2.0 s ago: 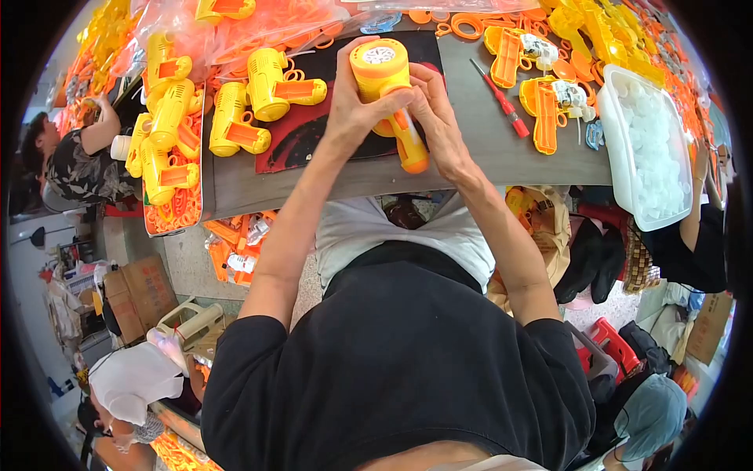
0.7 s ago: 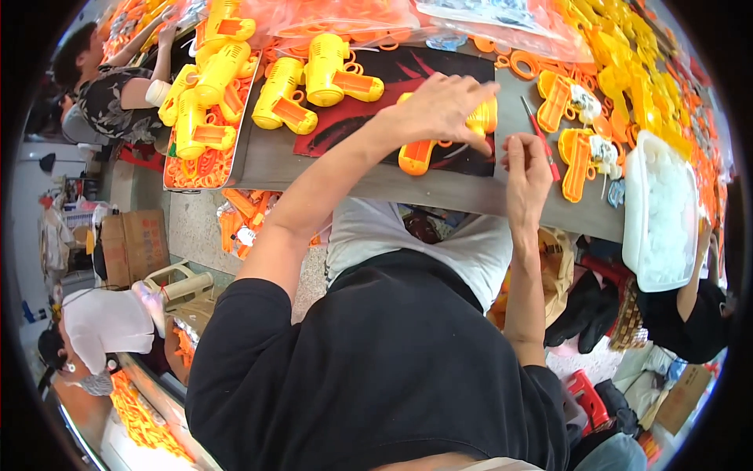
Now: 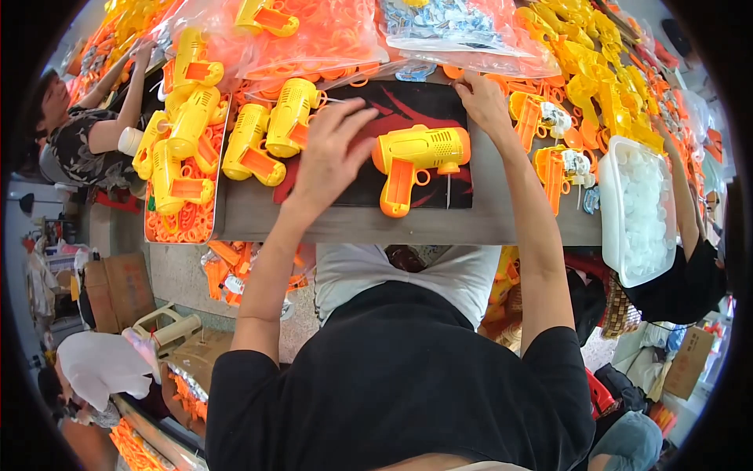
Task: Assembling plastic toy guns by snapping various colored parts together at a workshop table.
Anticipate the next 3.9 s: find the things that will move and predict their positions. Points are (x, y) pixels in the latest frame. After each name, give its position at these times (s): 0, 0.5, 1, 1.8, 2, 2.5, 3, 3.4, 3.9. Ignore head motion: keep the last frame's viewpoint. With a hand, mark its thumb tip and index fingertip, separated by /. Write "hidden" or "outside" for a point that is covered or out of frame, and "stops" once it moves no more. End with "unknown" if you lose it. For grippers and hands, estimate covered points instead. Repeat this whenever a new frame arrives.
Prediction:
yellow toy gun: (418, 153) (418, 153) (418, 153) (418, 153) (418, 153) (418, 153) (417, 169) (410, 169) (408, 174)
clear bag of blue stickers: (445, 24) (445, 24) (452, 12) (471, 12) (469, 6) (439, 38) stops
orange oval loop: hidden hidden hidden hidden hidden hidden (439, 105) (415, 147) (400, 150)
left hand: (373, 144)/(372, 112) (406, 148)/(408, 127) (453, 34)/(448, 27) (448, 6)/outside (434, 4)/(422, 2) (412, 138)/(403, 98) (403, 180)/(393, 141) (406, 175)/(397, 138) (401, 159)/(398, 144)
right hand: (457, 84)/(460, 81) (509, 77)/(509, 76) (498, 65)/(500, 53) (470, 71)/(473, 66) (465, 68)/(469, 73) (479, 49)/(478, 44) (439, 107)/(439, 105) (411, 146)/(417, 142) (414, 151)/(415, 146)

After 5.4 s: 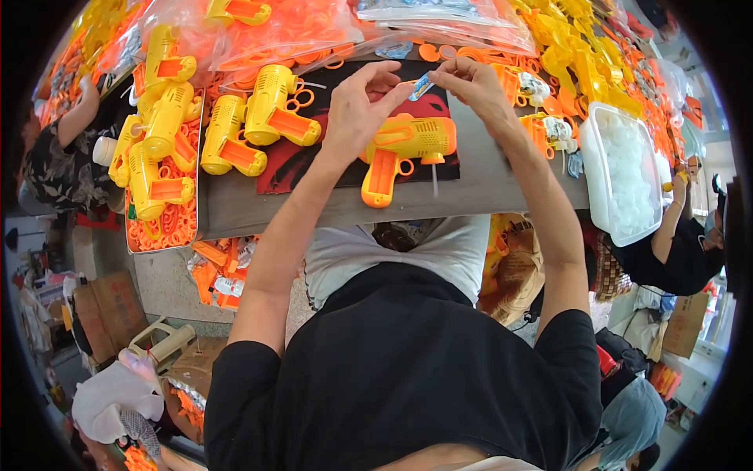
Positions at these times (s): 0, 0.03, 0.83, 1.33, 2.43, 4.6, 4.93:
yellow toy gun: (404, 142) (404, 142) (401, 146) (393, 145) (392, 143) stops
blue oblong sticker: (421, 86) (423, 88) (434, 125) (394, 135) (393, 137) hidden hidden
blue oblong sticker: hidden hidden hidden hidden hidden (399, 52) (417, 61)
small clump of blue stickers: (393, 51) (393, 51) (393, 51) (393, 51) (393, 51) (406, 59) (420, 70)
left hand: (399, 90)/(386, 69) (404, 92)/(395, 72) (381, 144)/(380, 127) (379, 146)/(381, 127) (369, 144)/(369, 115) (389, 83)/(373, 66) (414, 70)/(414, 67)
right hand: (429, 76)/(435, 78) (432, 77)/(436, 80) (450, 127)/(456, 127) (411, 137)/(422, 126) (406, 150)/(402, 110) (419, 46)/(422, 52) (434, 60)/(430, 64)

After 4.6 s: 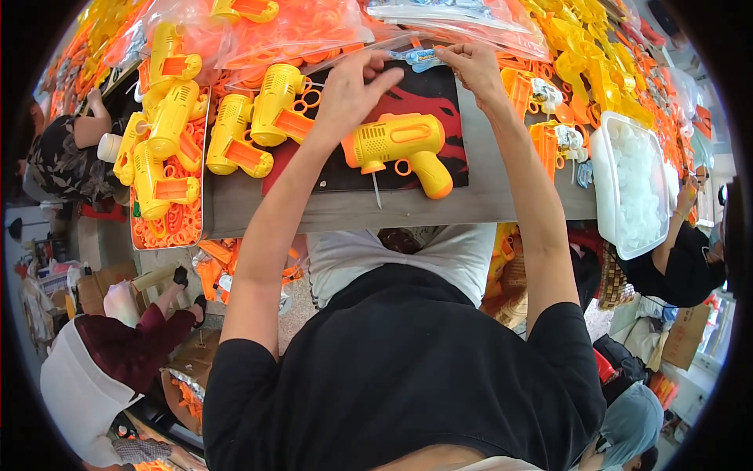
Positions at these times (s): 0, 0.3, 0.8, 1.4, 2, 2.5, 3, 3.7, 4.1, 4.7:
yellow toy gun: (400, 142) (400, 142) (400, 142) (400, 142) (407, 137) (407, 140) (412, 144) (411, 143) (407, 141) (416, 148)
blue oblong sticker: (414, 54) (432, 65) (421, 71) (415, 65) (456, 115) (419, 130) (415, 133) (406, 133) (410, 132) (414, 137)
small clump of blue stickers: (421, 61) (435, 75) (413, 78) stops
left hand: (402, 86)/(387, 68) (429, 74)/(429, 70) (415, 72)/(407, 69) (409, 64)/(404, 67) (400, 144)/(397, 121) (401, 142)/(401, 124) (402, 142)/(399, 125) (400, 143)/(398, 126) (403, 144)/(401, 125) (397, 152)/(408, 142)
right hand: (435, 49)/(438, 55) (450, 64)/(445, 69) (427, 71)/(430, 73) (425, 63)/(426, 64) (475, 113)/(481, 121) (436, 126)/(446, 128) (451, 147)/(413, 134) (448, 140)/(423, 121) (430, 120)/(420, 107) (420, 134)/(415, 121)

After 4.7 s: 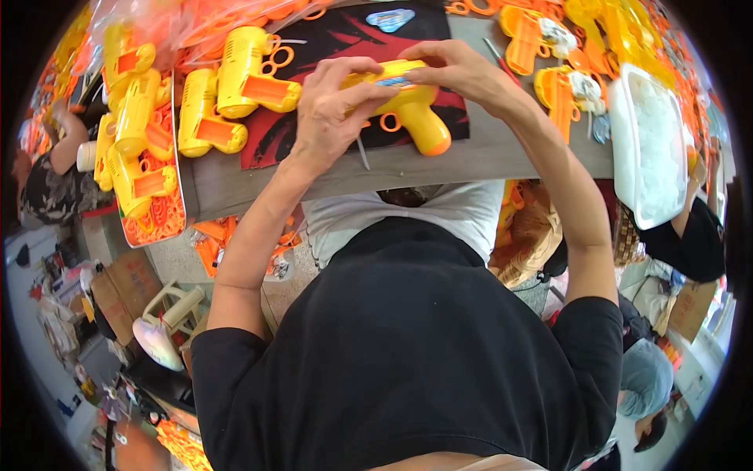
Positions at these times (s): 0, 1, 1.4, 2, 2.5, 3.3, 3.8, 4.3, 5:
yellow toy gun: (247, 75) (247, 75) (314, 73) (266, 93) (314, 68) (342, 64) (315, 77) (351, 66) (382, 64)
orange nozzle collar: hidden hidden hidden hidden (505, 16) (437, 16) (445, 35) (441, 37) (422, 41)
toy gun half with white mechanism: (568, 94) (568, 94) (568, 94) (548, 89) (565, 114) (573, 95) stops
left hand: (375, 102)/(387, 90) (247, 60)/(213, 57) (326, 57)/(294, 33) (266, 82)/(251, 60) (352, 90)/(312, 39) (367, 73)/(357, 26) (292, 60)/(321, 36) (381, 96)/(359, 30) (398, 100)/outside
right hand: (401, 78)/(395, 64) (554, 202)/(562, 194) (583, 108)/(586, 99) (585, 71)/(584, 72) (514, 39)/(507, 23) (443, 17)/outside (476, 22)/(432, 17) (470, 34)/(430, 10) (411, 17)/(421, 46)

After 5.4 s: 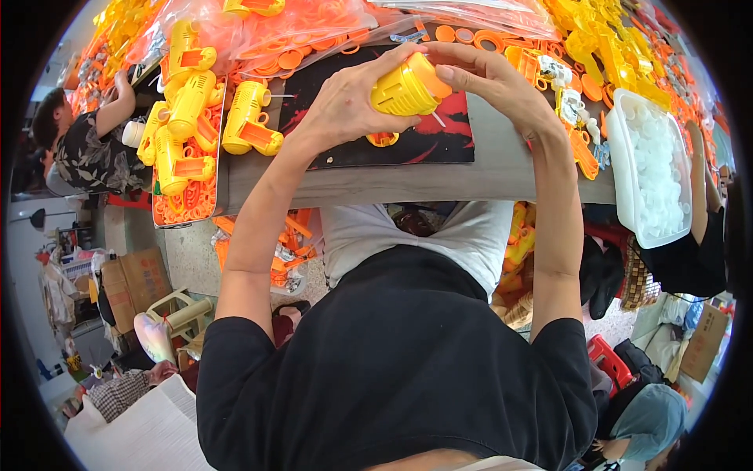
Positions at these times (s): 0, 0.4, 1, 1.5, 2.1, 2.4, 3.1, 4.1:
yellow toy gun: (402, 91) (399, 87) (415, 128) (414, 121) (410, 122) (321, 111) (352, 71) (356, 77)
orange nozzle collar: (431, 75) (429, 72) (444, 124) (441, 119) (432, 119) (296, 61) (320, 26) (305, 44)
left hand: (414, 123)/(415, 48) (414, 117)/(406, 40) (412, 151)/(437, 88) (413, 150)/(438, 92) (411, 144)/(422, 83) (303, 103)/(314, 75) (315, 42)/(349, 35) (329, 90)/(290, 51)
right hand: (439, 61)/(425, 61) (419, 68)/(424, 60) (429, 72)/(412, 78) (419, 72)/(404, 81) (414, 59)/(407, 70) (564, 49)/(564, 45) (537, 37)/(531, 36) (369, 125)/(390, 58)

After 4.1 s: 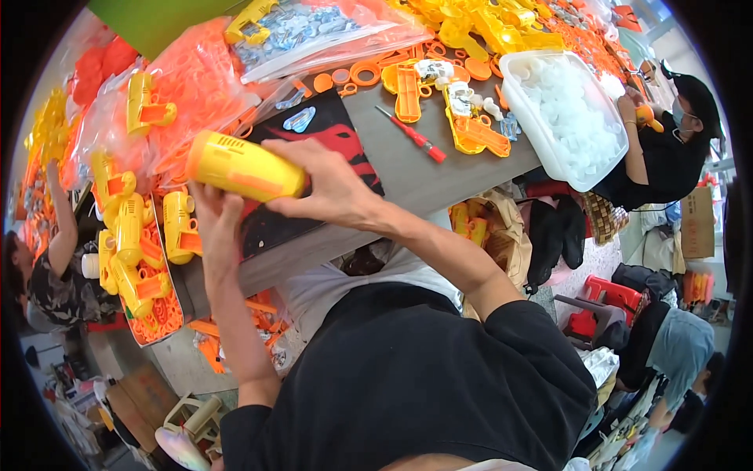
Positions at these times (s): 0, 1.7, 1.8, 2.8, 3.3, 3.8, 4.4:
yellow toy gun: (249, 168) (300, 186) (302, 187) (247, 217) (265, 181) (278, 184) (311, 203)
orange nozzle collar: (198, 155) hidden hidden hidden hidden hidden (316, 272)
orange dome cap: hidden (315, 172) (319, 173) (238, 207) (257, 172) (265, 170) (291, 173)
orange handle end cap: hidden hidden hidden (310, 83) (323, 129) (333, 137) (367, 164)
left hand: (232, 189)/(190, 163) (326, 193)/(290, 143) (327, 196)/(293, 146) (267, 224)/(219, 200) (292, 189)/(233, 165) (303, 191)/(247, 159) (320, 198)/(286, 167)
right hand: (274, 209)/(271, 140) (304, 134)/(300, 137) (304, 133)/(298, 136) (328, 72)/(312, 71) (325, 138)/(305, 120) (345, 143)/(333, 127) (361, 102)/(306, 137)

